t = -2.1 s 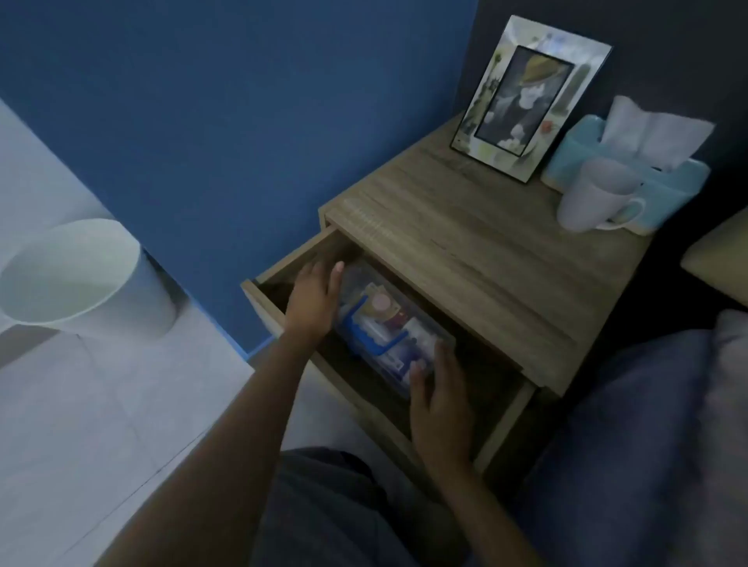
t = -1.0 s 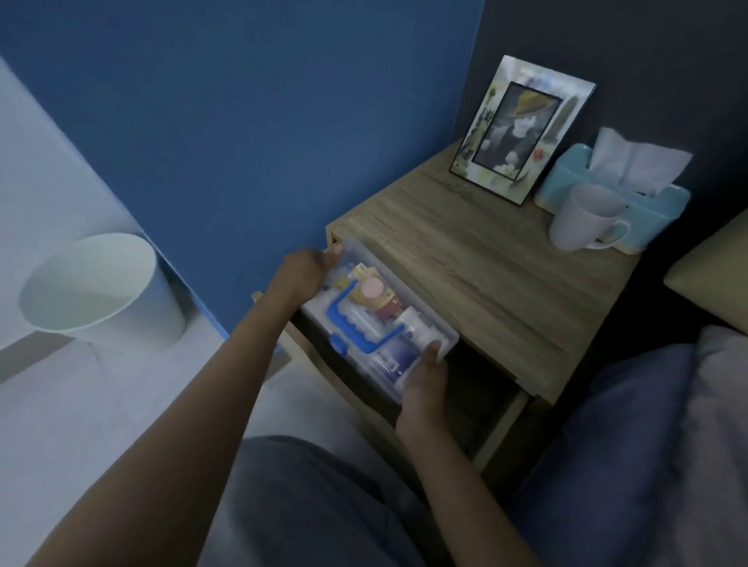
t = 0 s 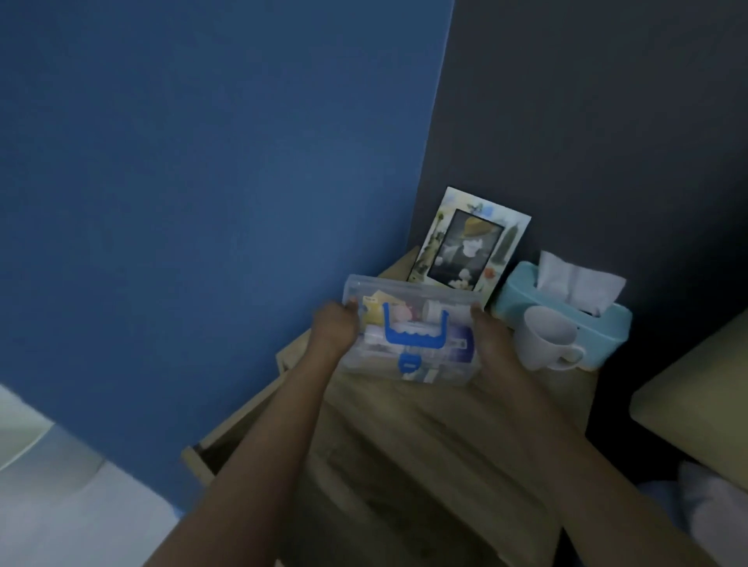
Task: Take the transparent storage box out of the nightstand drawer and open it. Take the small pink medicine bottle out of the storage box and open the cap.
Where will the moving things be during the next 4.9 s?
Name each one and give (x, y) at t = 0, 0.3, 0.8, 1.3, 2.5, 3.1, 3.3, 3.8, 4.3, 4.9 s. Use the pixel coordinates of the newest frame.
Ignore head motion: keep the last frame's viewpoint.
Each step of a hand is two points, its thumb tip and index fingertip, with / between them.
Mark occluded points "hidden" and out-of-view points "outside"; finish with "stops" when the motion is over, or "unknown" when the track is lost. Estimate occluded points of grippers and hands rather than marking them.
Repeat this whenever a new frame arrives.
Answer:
transparent storage box with blue handle: (411, 331) (409, 335) (409, 336) (410, 336) (415, 332) (409, 333) (409, 334) (410, 334) (411, 334) (424, 341)
small round pink cap: (402, 313) (402, 319) (409, 321) (409, 321) (409, 321) (409, 321) (409, 321) hidden hidden (474, 411)
left hand: (352, 294)/(352, 321) (353, 304)/(349, 332) (419, 353)/(420, 379) (411, 347)/(424, 376) (345, 339)/(340, 326) (350, 344)/(337, 330) (384, 321)/(365, 301) (418, 315)/(401, 322) (403, 312)/(389, 319) (467, 406)/(472, 398)
right hand: (472, 302)/(463, 317) (471, 307)/(462, 313) (469, 308)/(457, 309) (469, 308)/(455, 313) (471, 285)/(481, 265) (464, 311)/(468, 290) (467, 322)/(470, 303) (467, 324)/(469, 303) (468, 321)/(470, 301) (499, 405)/(486, 380)

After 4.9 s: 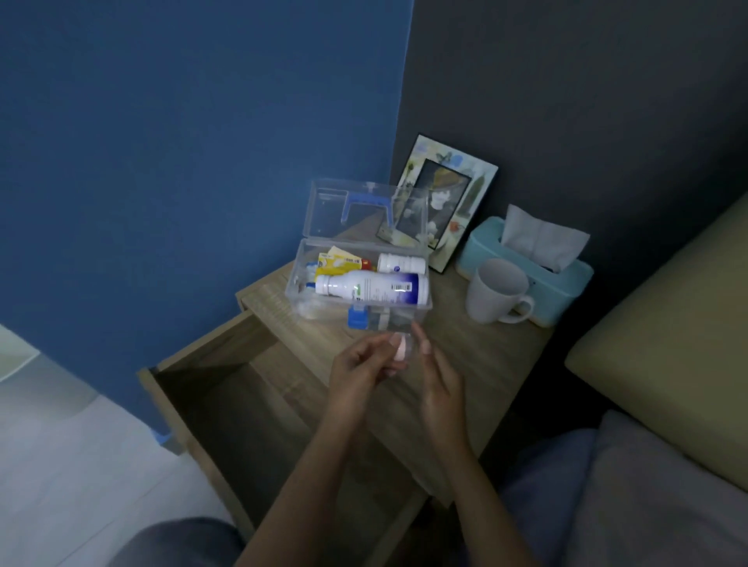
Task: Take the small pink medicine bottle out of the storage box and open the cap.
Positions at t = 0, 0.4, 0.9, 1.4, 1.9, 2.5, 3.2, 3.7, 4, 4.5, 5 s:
small round pink cap: (399, 347) (407, 383) (415, 385) (412, 387) (409, 383) (406, 384) stops
small clear medicine jar: (407, 347) (416, 386) (423, 386) (420, 387) (418, 388) (415, 389) (419, 392) (424, 394) (426, 390) (420, 389) (428, 396)
left hand: (393, 343)/(401, 337) (408, 380)/(419, 373) (409, 378)/(419, 378) (413, 380)/(419, 382) (412, 381)/(412, 360) (410, 382)/(421, 372) (406, 381)/(418, 379) (397, 375)/(399, 381) (393, 381)/(398, 373) (406, 380)/(397, 370) (393, 380)/(393, 371)
right hand: (423, 343)/(414, 320) (417, 390)/(413, 368) (422, 393)/(424, 371) (416, 394)/(413, 375) (418, 392)/(408, 377) (418, 390)/(415, 368) (433, 385)/(417, 377) (431, 385)/(421, 375) (437, 384)/(430, 373) (427, 385)/(433, 362) (435, 395)/(440, 370)

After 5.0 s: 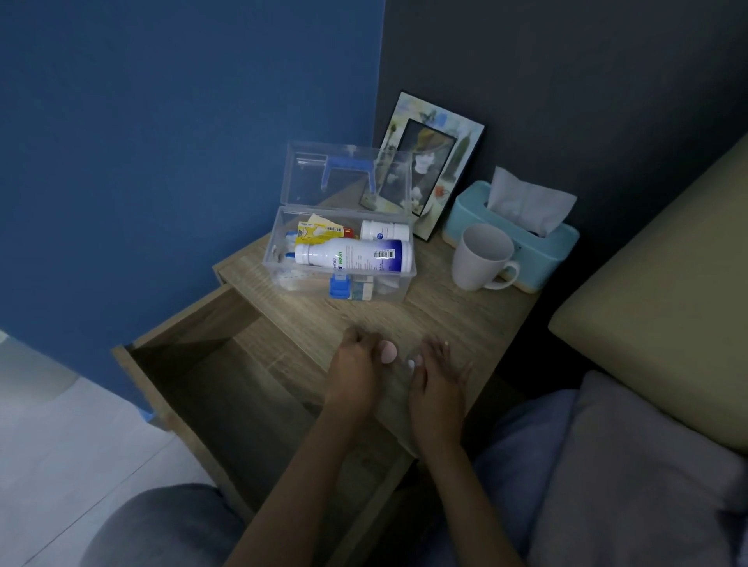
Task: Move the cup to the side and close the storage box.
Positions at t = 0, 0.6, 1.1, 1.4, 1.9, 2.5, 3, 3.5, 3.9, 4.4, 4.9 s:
white mug: (483, 257) (483, 257) (480, 257) (480, 276) (466, 314) (467, 316) (476, 313) stops
left hand: (379, 347)/(379, 339) (376, 362)/(365, 341) (376, 363)/(364, 342) (375, 369)/(365, 335) (371, 372)/(363, 338) (373, 368)/(364, 328) (301, 280)/(257, 253) (295, 270)/(260, 249) (274, 267)/(254, 251) (283, 246)/(268, 236) (277, 234)/(273, 246)
right hand: (420, 361)/(426, 336) (516, 264)/(518, 261) (516, 260)/(500, 273) (515, 286)/(502, 289) (506, 324)/(490, 334) (507, 320)/(503, 328) (418, 166)/(415, 185) (441, 145)/(427, 161) (397, 229)/(409, 222) (395, 234)/(413, 223) (396, 236)/(413, 224)

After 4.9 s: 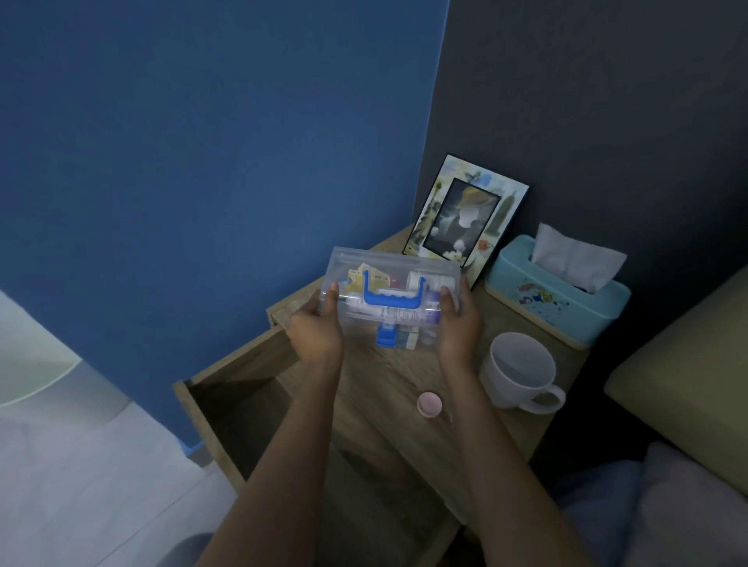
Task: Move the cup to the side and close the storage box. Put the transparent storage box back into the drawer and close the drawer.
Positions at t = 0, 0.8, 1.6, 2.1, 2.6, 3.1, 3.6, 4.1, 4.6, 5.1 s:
transparent storage box with blue handle: (390, 298) (390, 298) (390, 296) (391, 297) (384, 300) (302, 333) (276, 415) (301, 430) (308, 432) (301, 440)
left hand: (332, 284)/(326, 294) (384, 333)/(390, 339) (384, 314)/(403, 336) (336, 245)/(320, 264) (344, 258)/(341, 270) (262, 268)/(264, 289) (245, 347)/(252, 351) (275, 376)/(276, 389) (287, 380)/(284, 393) (282, 373)/(283, 378)
right hand: (444, 289)/(459, 277) (445, 289)/(457, 275) (448, 292)/(462, 276) (446, 264)/(452, 280) (437, 279)/(429, 294) (369, 329)/(361, 336) (320, 444)/(341, 435) (345, 455)/(361, 450) (345, 457)/(353, 457) (345, 455)/(353, 449)

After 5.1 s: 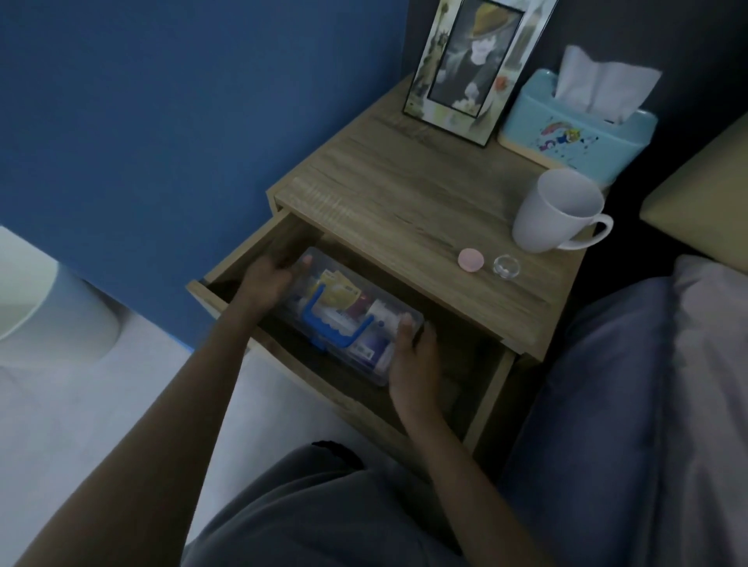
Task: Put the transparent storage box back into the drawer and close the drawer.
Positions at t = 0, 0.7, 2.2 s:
wooden nightstand drawer: (354, 339) (359, 343) (384, 294)
left hand: (308, 255)/(309, 261) (254, 279)/(216, 287) (309, 208)/(324, 218)
right hand: (408, 314)/(404, 312) (390, 261)/(408, 235) (396, 257)/(402, 239)

